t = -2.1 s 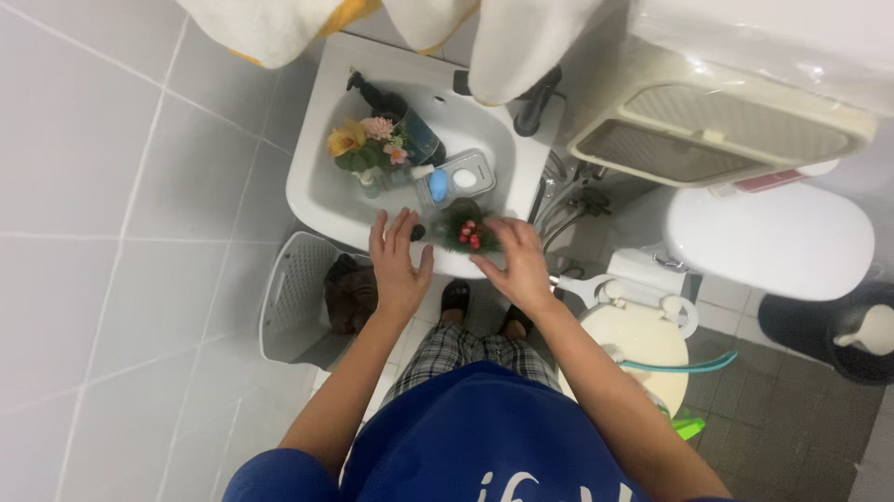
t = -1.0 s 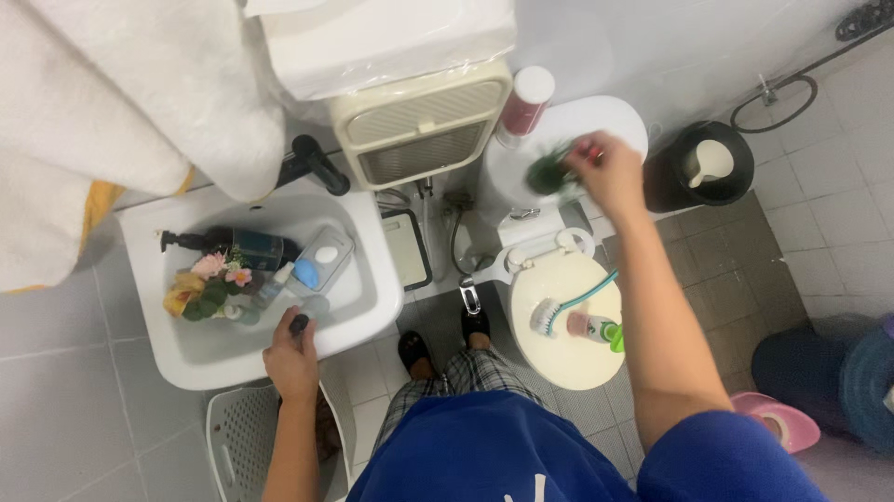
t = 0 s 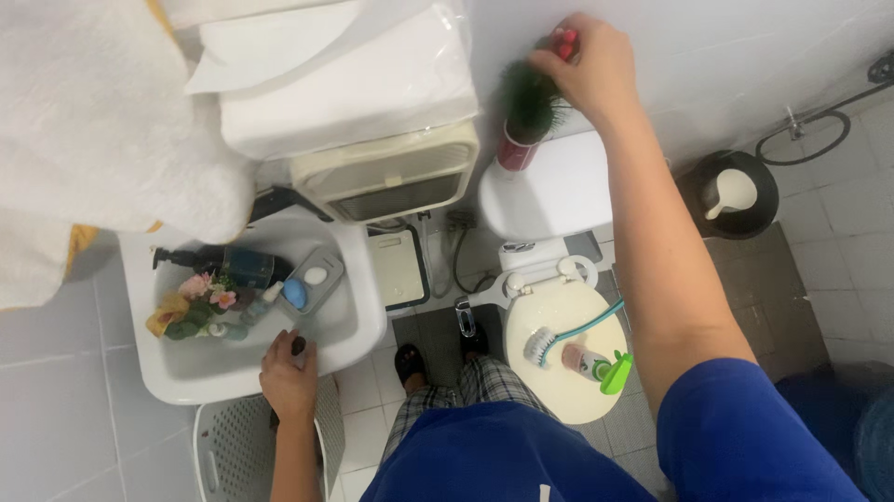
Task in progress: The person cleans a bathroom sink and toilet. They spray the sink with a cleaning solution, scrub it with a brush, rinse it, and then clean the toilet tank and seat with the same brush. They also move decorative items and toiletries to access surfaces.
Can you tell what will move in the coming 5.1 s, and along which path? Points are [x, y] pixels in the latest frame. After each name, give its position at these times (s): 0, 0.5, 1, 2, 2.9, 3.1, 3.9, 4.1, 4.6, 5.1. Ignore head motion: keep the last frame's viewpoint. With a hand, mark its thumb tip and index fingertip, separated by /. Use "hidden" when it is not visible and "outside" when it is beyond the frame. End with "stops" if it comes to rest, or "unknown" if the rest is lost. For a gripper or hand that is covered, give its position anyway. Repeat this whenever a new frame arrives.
pine sprig with red berries: [534, 86] [548, 87] [603, 73] [642, 38] stops
red and white canister: [517, 148] [526, 145] [569, 135] [580, 111] stops
small clear bottle with white cap: [226, 330] [226, 330] [226, 330] [226, 330] [226, 330] [226, 330] [226, 330] [226, 330] [249, 332] [224, 324]
black swivel faucet: [286, 202] [286, 202] [286, 202] [286, 202] [248, 197] [250, 202] [266, 223] stops
left hand: [312, 341]/[290, 328] [537, 184]/[506, 148] [585, 122]/[546, 102] [599, 176]/[571, 142] [127, 285]/[105, 280] [215, 270]/[197, 255] [257, 281]/[268, 280] [244, 318]/[228, 317] [255, 331]/[244, 318] [229, 334]/[230, 319]
right hand: [541, 52]/[561, 41] [567, 145]/[588, 104] [582, 134]/[600, 95] [613, 153]/[647, 122] [268, 152]/[272, 149] [273, 145]/[275, 142] [298, 238]/[306, 213] [262, 226]/[267, 245] [272, 233]/[274, 239] [282, 272]/[270, 262]

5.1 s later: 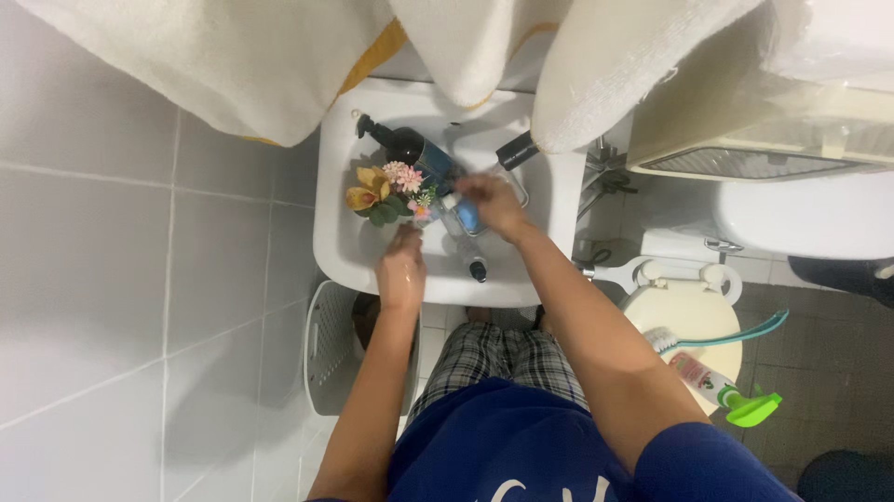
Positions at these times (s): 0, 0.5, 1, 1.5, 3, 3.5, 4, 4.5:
small clear bottle with white cap: [415, 233] [460, 209] [503, 187] [495, 199] outside [889, 191] hidden hidden
small bottle with white spray top: [441, 206] [441, 206] [441, 206] [441, 206] [441, 206] [441, 206] [449, 200] [458, 192]
left hand: [412, 244]/[419, 230] [512, 167]/[512, 157] [491, 169]/[493, 167] [486, 167]/[501, 180] [730, 279]/[726, 243] [613, 236]/[602, 216] [453, 207]/[455, 188] [456, 213]/[461, 198]
right hand: [467, 200]/[455, 185] [482, 212]/[490, 186] [486, 203]/[489, 190] [480, 215]/[498, 184] [879, 188]/outside [856, 200]/outside [614, 244]/[609, 237] [488, 169]/[476, 163]

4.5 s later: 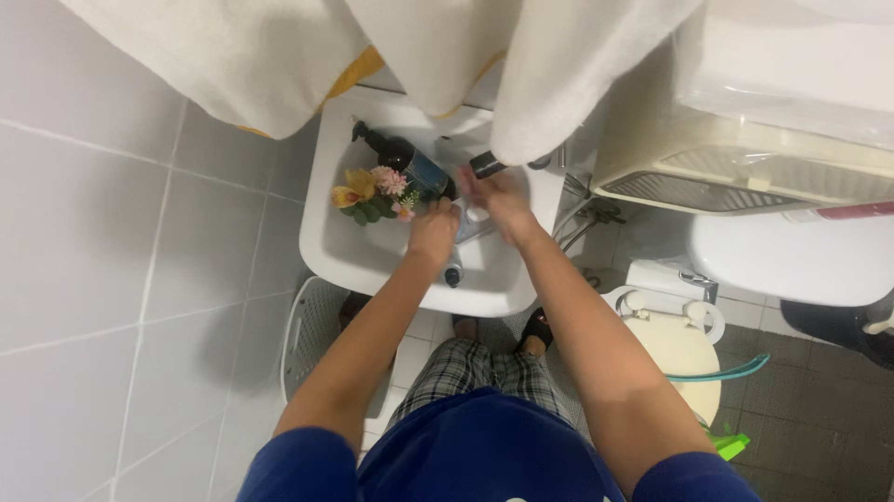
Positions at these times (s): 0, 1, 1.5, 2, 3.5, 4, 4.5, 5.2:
dark pump bottle with blue label: [415, 166] [415, 166] [415, 166] [415, 166] [415, 166] [421, 170] [462, 177] [486, 229]
small bottle with white spray top: [447, 206] [471, 206] [513, 226] [887, 283] [864, 219] stops
left hand: [445, 226]/[451, 212] [474, 166]/[487, 161] [473, 179]/[480, 178] [585, 242]/[581, 207] [481, 249]/[475, 192] [460, 182]/[441, 187] [464, 168]/[428, 160] [497, 164]/[497, 163]
right hand: [474, 187]/[464, 180] [455, 219]/[460, 215] [490, 246]/[504, 214] [809, 272]/[854, 265] [558, 264]/[552, 255] [472, 145]/[459, 161] [496, 173]/[491, 172] [473, 246]/[496, 204]

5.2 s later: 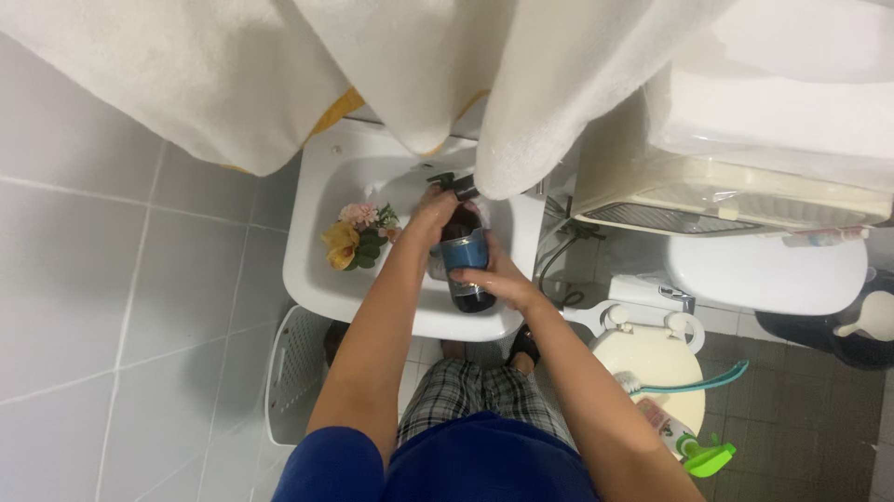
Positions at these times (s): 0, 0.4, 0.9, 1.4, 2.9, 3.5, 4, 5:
dark pump bottle with blue label: [465, 254] [465, 233] [460, 251] [452, 248] [781, 225] [772, 218] hidden hidden
clear soap dish: [439, 265] [439, 265] [439, 265] [439, 265] [439, 265] [464, 222] [440, 224] [415, 280]
left hand: [474, 189]/[473, 187] [473, 228]/[452, 209] [485, 272]/[459, 234] [470, 279]/[449, 234] [484, 188]/[482, 184] [459, 244]/[439, 200] [447, 255]/[423, 201] [414, 322]/[387, 261]
right hand: [453, 272]/[475, 228] [488, 203]/[473, 212] [438, 183]/[442, 206] [474, 209]/[475, 206] [790, 215]/[828, 203] [805, 223]/[866, 204] [490, 248]/[480, 253] [422, 217]/[429, 214]

